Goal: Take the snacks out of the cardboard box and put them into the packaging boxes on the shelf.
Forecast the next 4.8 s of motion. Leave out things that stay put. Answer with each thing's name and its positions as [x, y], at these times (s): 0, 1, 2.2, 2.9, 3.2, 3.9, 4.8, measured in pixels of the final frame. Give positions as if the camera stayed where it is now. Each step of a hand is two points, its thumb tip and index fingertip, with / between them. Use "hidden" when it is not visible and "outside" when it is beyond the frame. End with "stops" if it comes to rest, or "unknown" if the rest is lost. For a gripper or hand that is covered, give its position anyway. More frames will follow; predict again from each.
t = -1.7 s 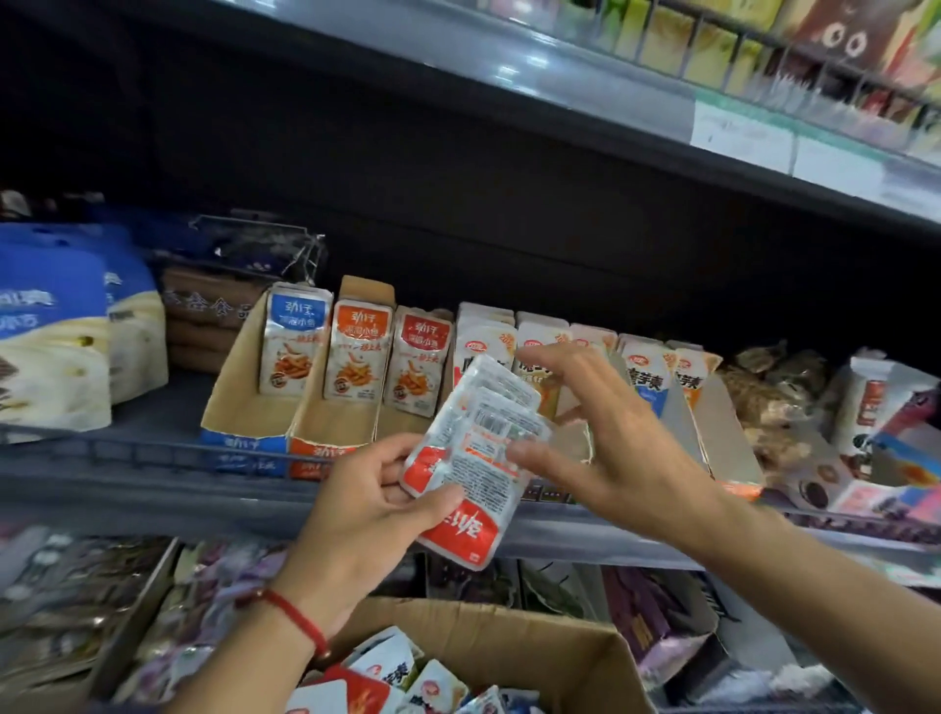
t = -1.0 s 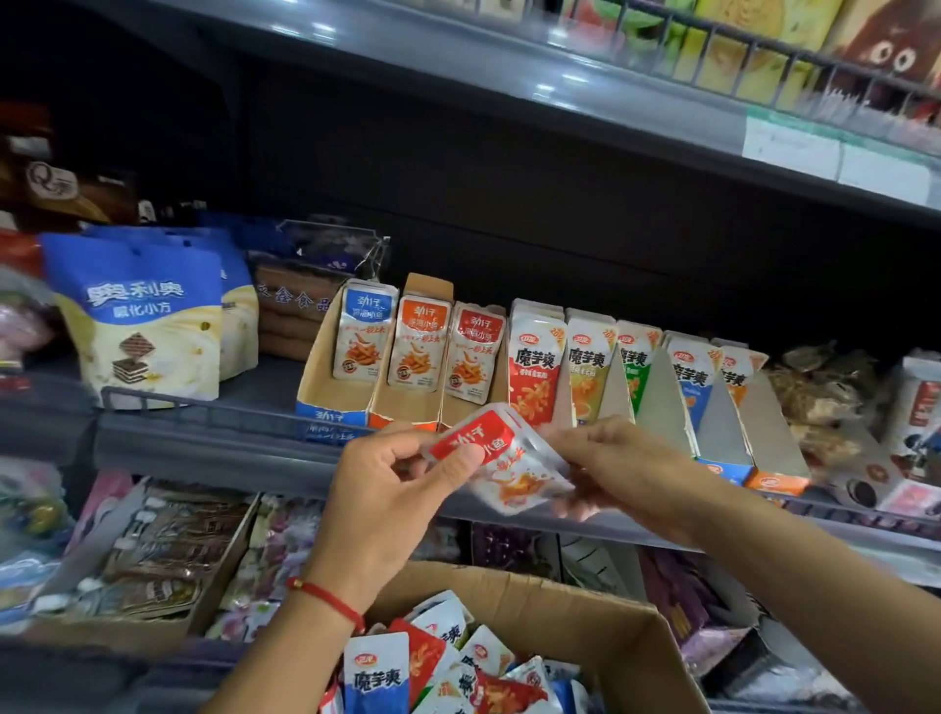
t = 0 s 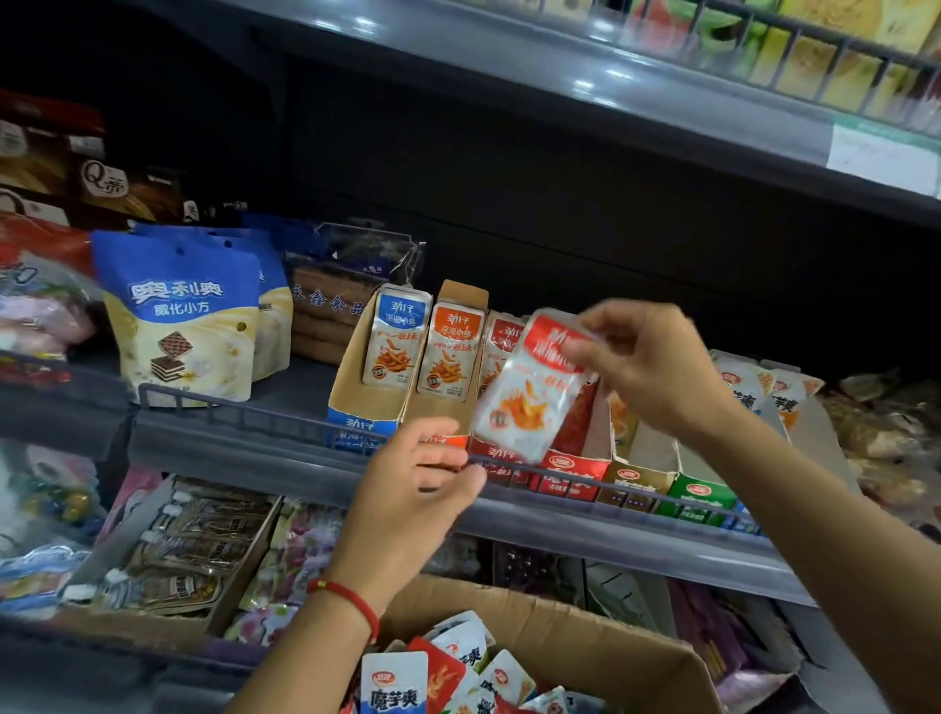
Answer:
red and white fish snack packets: [535, 386] [506, 370] stops
blue konjac snack packet: [394, 690] hidden outside [564, 688] [623, 664] [784, 549] [740, 404]
red konjac snack packet: hidden hidden hidden [621, 673] [686, 692] [634, 590] [601, 494]
green konjac snack packet: hidden hidden hidden hidden outside [662, 651] [621, 545]
left hand: [486, 474]/[466, 429] [415, 453]/[411, 415] [396, 628]/[417, 617] outside/[559, 680] outside/[612, 669] [620, 641]/[604, 578] [572, 539]/[567, 485]
right hand: [564, 344]/[568, 343] [510, 349]/[516, 320] [412, 698]/[425, 687] [602, 637]/[609, 583] [669, 624]/[658, 608] [838, 550]/[847, 538] [746, 388]/[746, 378]

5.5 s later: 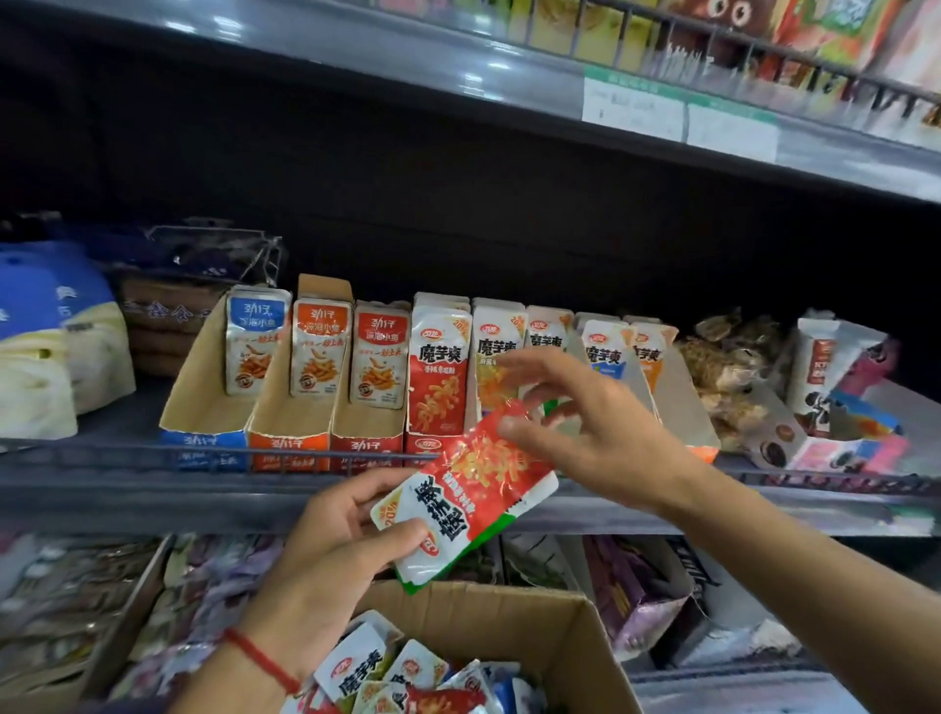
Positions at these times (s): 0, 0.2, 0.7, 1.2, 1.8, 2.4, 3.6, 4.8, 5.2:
red konjac snack packet: [462, 490] [473, 514] [468, 403] [442, 372] stops
green konjac snack packet: [485, 533] [411, 565] [358, 493] [312, 452] [335, 457] [505, 544] [553, 364] stops
orange konjac snack packet: hidden hidden hidden hidden hidden hidden hidden outside [407, 710]
red konjac snack packet: hidden hidden hidden hidden hidden hidden hidden [403, 687] [441, 680]
left hand: [427, 542]/[427, 491] [422, 531]/[417, 492] [349, 484]/[340, 466] [288, 464]/[276, 453] [304, 476]/[305, 452] [485, 507]/[518, 501] [545, 322]/[547, 314] outside/[361, 682] [365, 652]/[374, 600]
right hand: [498, 426]/[494, 363] [464, 506]/[441, 427] [473, 362]/[488, 353] [451, 341]/[463, 325] [448, 355]/[447, 322] [541, 517]/[552, 499] [681, 463]/[682, 454] outside [424, 696]/[428, 694]

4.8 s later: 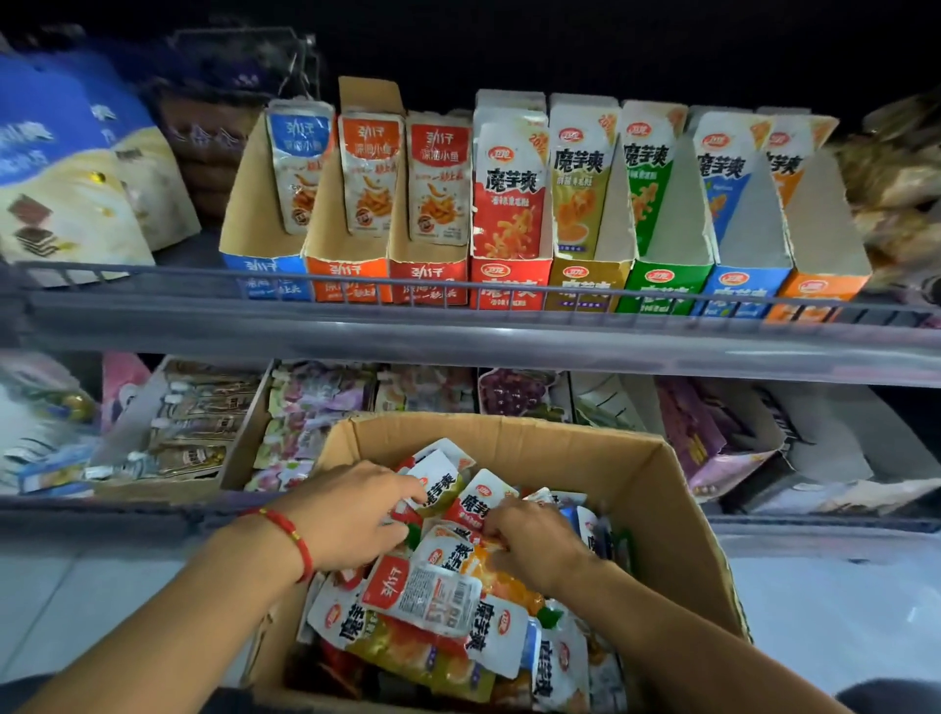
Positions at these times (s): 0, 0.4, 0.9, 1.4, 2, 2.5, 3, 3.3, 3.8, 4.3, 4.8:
orange konjac snack packet: [478, 567] [480, 519] [547, 472] [578, 428] [701, 352] [864, 84] [789, 183] stops
yellow-green konjac snack packet: hidden hidden [485, 567] [527, 519] [723, 489] [889, 417] [906, 398] [901, 390] [683, 308] [607, 107] [587, 182]
red konjac snack packet: [476, 504] [510, 500] [583, 453] [667, 404] [811, 321] outside outside outside [828, 300] [779, 286] [783, 275]
left hand: [413, 518]/[438, 493] [439, 468]/[445, 427] [537, 509]/[557, 466] [569, 434]/[566, 408] [698, 297]/[702, 273] [851, 20]/[847, 35] [800, 126]/[791, 120] [845, 101]/[856, 86] [680, 196]/[703, 188] outside/[610, 5] [582, 101]/[586, 102]
right hand: [490, 558]/[487, 535] [496, 510]/[499, 510] [572, 462]/[546, 462] [577, 454]/[576, 424] [758, 381]/[746, 355] outside/[940, 369] outside outside/[938, 364] [829, 304]/[786, 327] [782, 294]/[748, 324] [794, 295]/[757, 305]

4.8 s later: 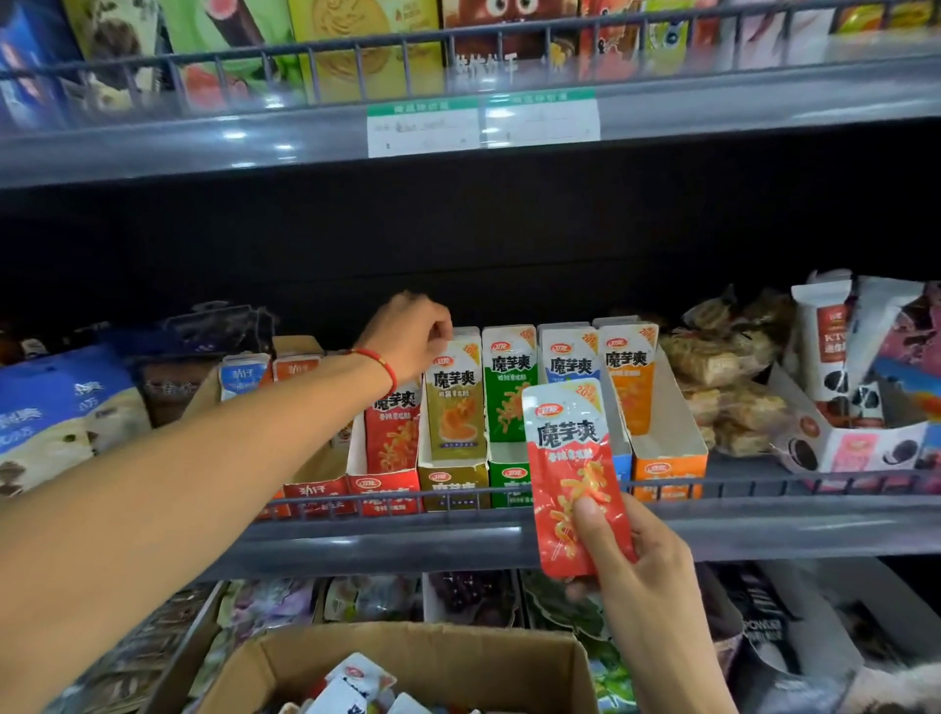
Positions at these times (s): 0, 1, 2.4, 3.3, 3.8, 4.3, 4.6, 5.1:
red konjac snack packet: [576, 477] [385, 393] [389, 403] stops
pair of green konjac snack packets: hidden hidden outside [412, 706] [408, 664] [460, 587] [520, 372] [515, 382]
blue konjac snack packet: hidden hidden hidden outside outside [380, 660] [302, 525] [272, 512]
left hand: [440, 337]/[445, 335] [377, 334]/[385, 334] outside outside outside/[385, 705] [365, 662]/[358, 625] [302, 545]/[292, 517] [274, 526]/[265, 499]
right hand: [580, 498]/[568, 504] [507, 545]/[493, 556] outside [455, 684]/[449, 697] [453, 660]/[446, 661] [481, 578]/[487, 555] [546, 348]/[570, 344] [514, 360]/[513, 332]

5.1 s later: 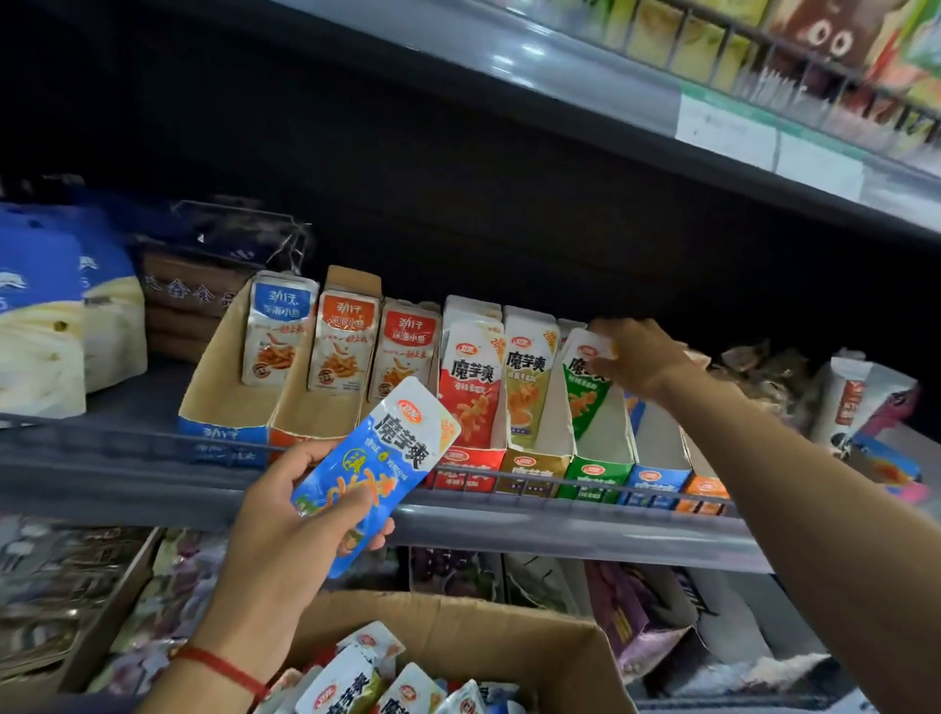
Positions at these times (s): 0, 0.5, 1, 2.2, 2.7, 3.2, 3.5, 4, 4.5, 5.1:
blue konjac snack packet: [375, 474] [394, 483] [491, 581] [630, 398] [634, 387] stops
orange and white fish snack packet: outside outside outside outside outside outside outside [450, 709] [508, 617] [420, 332]
blue konjac snack packet: hidden hidden hidden hidden hidden hidden hidden outside [441, 677] [193, 421]
yellow-green konjac snack packet: hidden hidden hidden hidden hidden hidden hidden [493, 661] [386, 553] [246, 414]
left hand: [372, 489]/[365, 458] [390, 505]/[376, 480] [509, 598]/[485, 544] [631, 357]/[633, 347] [498, 574]/[526, 561] outside/[436, 698] outside/[429, 706] outside/[449, 686] outside/[448, 626] [226, 445]/[182, 390]
right hand: [588, 360]/[587, 332] [593, 338]/[598, 321] [520, 614]/[520, 592] [735, 528]/[738, 517] [563, 690]/[561, 690] outside outside [490, 693]/[480, 713] [515, 670]/[513, 648] [446, 335]/[460, 315]

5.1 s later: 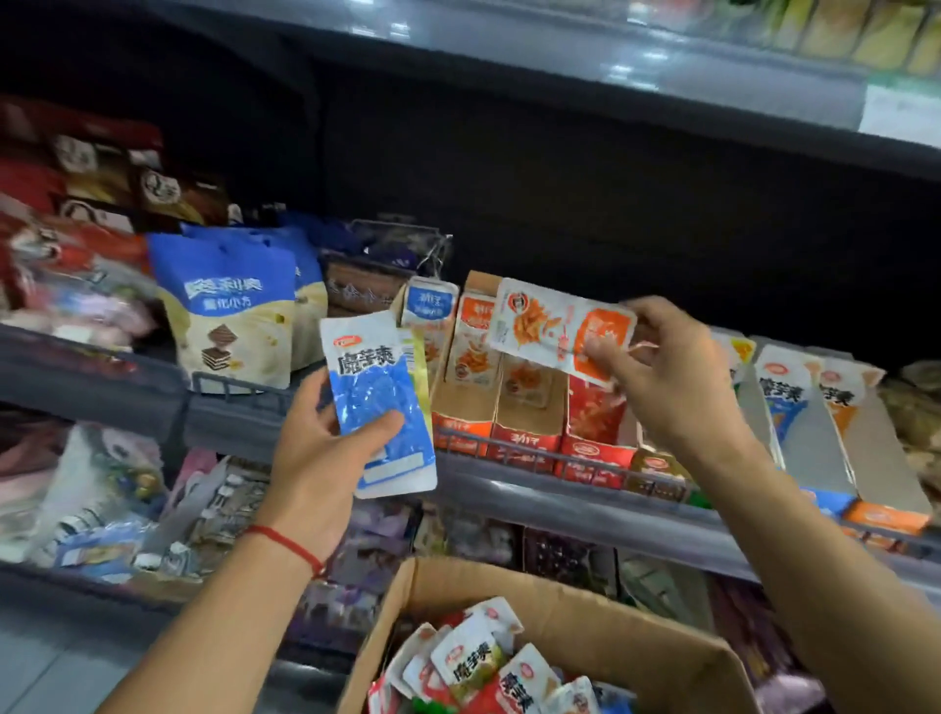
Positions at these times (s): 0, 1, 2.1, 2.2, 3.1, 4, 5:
orange and white fish snack packet: [563, 331] [480, 343] stops
blue konjac snack packet: [376, 397] [387, 399] [884, 382] [897, 390] [786, 400] hidden hidden
yellow-green konjac snack packet: [415, 395] [418, 406] [587, 483] [585, 479] [567, 451] [724, 357] [662, 384]
orange and white fish snack packet: hidden hidden [553, 493] [554, 489] [535, 462] [519, 469] [510, 461]
left hand: [401, 419]/[369, 372] [410, 423]/[388, 375] [566, 515]/[551, 419] [564, 509]/[551, 416] [551, 480]/[532, 401] [527, 459]/[512, 416] [514, 439]/[502, 408]
right hand: [590, 334]/[603, 316] [440, 292]/[422, 270] outside outside [788, 376]/[805, 332] [727, 363]/[762, 320] [680, 366]/[690, 333]

